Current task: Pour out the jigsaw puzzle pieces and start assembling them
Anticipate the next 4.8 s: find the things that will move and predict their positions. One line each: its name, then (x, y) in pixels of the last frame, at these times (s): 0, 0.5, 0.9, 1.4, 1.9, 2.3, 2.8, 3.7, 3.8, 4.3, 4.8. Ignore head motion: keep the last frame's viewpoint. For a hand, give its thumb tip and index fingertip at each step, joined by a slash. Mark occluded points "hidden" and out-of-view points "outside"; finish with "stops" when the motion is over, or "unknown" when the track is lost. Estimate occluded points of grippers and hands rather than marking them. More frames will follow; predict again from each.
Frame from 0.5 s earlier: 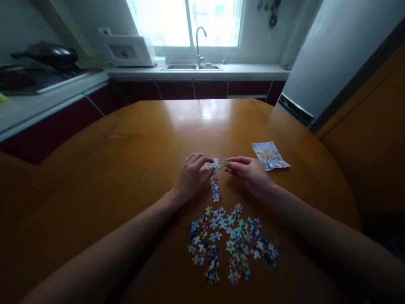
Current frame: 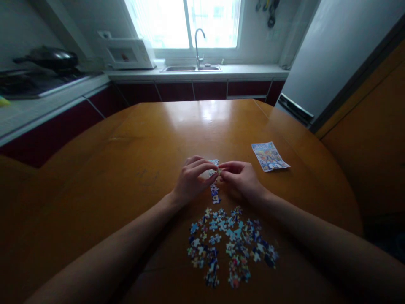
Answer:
left hand: (218, 174)/(217, 171) (208, 170)/(215, 172) (209, 171)/(216, 176) (209, 170)/(216, 176) (205, 170)/(215, 171) (203, 171)/(215, 171) (204, 172)/(217, 174) (201, 169)/(206, 176) stops
right hand: (220, 174)/(219, 168) (222, 169)/(218, 168) (220, 172)/(217, 172) (222, 172)/(217, 175) (228, 169)/(220, 171) (227, 170)/(219, 173) (226, 174)/(217, 177) (228, 169)/(223, 173) (228, 169)/(223, 173) (228, 169)/(223, 173) (231, 169)/(225, 172)

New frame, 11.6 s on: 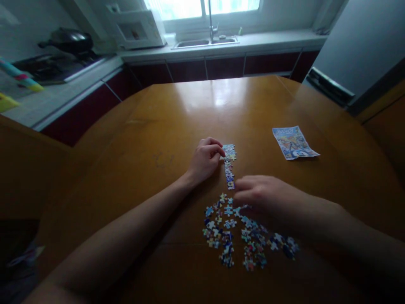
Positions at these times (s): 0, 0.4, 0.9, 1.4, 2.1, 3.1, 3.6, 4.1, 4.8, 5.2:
cream multicolored puzzle piece: (218, 220) (218, 220) (218, 220) (218, 220) (218, 219) (234, 157) (231, 159) (230, 159) (233, 161) (234, 159)
left hand: (218, 153)/(224, 158) (218, 153)/(224, 159) (218, 153)/(224, 159) (218, 153)/(224, 159) (218, 153)/(225, 158) (225, 159)/(230, 160) (224, 160)/(230, 161) (224, 160)/(230, 160) (219, 157)/(231, 160) (221, 155)/(231, 159)
right hand: (242, 205)/(241, 213) (248, 250)/(247, 257) (249, 253)/(248, 257) (245, 251)/(245, 253) (219, 221)/(223, 218) (236, 156)/(233, 158) (232, 157)/(230, 160) (232, 157)/(234, 156) (241, 163)/(233, 163) (241, 161)/(234, 161)

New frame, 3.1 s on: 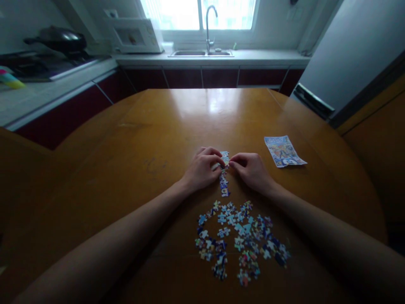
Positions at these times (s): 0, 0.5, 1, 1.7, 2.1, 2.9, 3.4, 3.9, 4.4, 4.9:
left hand: (220, 167)/(225, 168) (219, 167)/(224, 168) (219, 167)/(225, 167) (214, 164)/(226, 167) (215, 163)/(225, 166) (219, 164)/(229, 166) (213, 159)/(224, 159) (215, 164)/(227, 168) (214, 164)/(227, 168) (215, 165)/(230, 169)
right hand: (230, 163)/(228, 165) (227, 165)/(225, 167) (226, 165)/(228, 163) (235, 170)/(228, 171) (235, 169)/(229, 168) (232, 168)/(232, 171) (235, 160)/(234, 164) (240, 162)/(235, 163) stops

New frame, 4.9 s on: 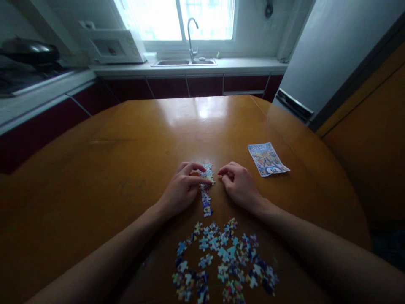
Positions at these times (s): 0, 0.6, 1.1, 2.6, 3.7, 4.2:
left hand: (198, 181)/(213, 185) (197, 176)/(207, 178) (197, 176)/(206, 178) (195, 180)/(204, 186) stops
right hand: (224, 176)/(219, 178) (223, 176)/(218, 178) (223, 176)/(218, 178) (224, 177)/(219, 179) outside outside

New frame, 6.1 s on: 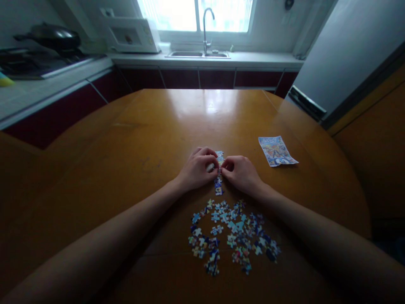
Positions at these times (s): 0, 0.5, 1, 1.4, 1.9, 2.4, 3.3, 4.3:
left hand: (217, 169)/(218, 170) (211, 166)/(220, 170) (208, 164)/(219, 168) (211, 167)/(222, 174) (213, 167)/(222, 174) (210, 160)/(217, 159) stops
right hand: (222, 169)/(221, 171) (231, 169)/(226, 170) (231, 168)/(225, 169) (229, 173)/(222, 176) (229, 172)/(222, 174) (229, 170)/(228, 170) (222, 194)/(232, 193) (209, 209)/(211, 209)

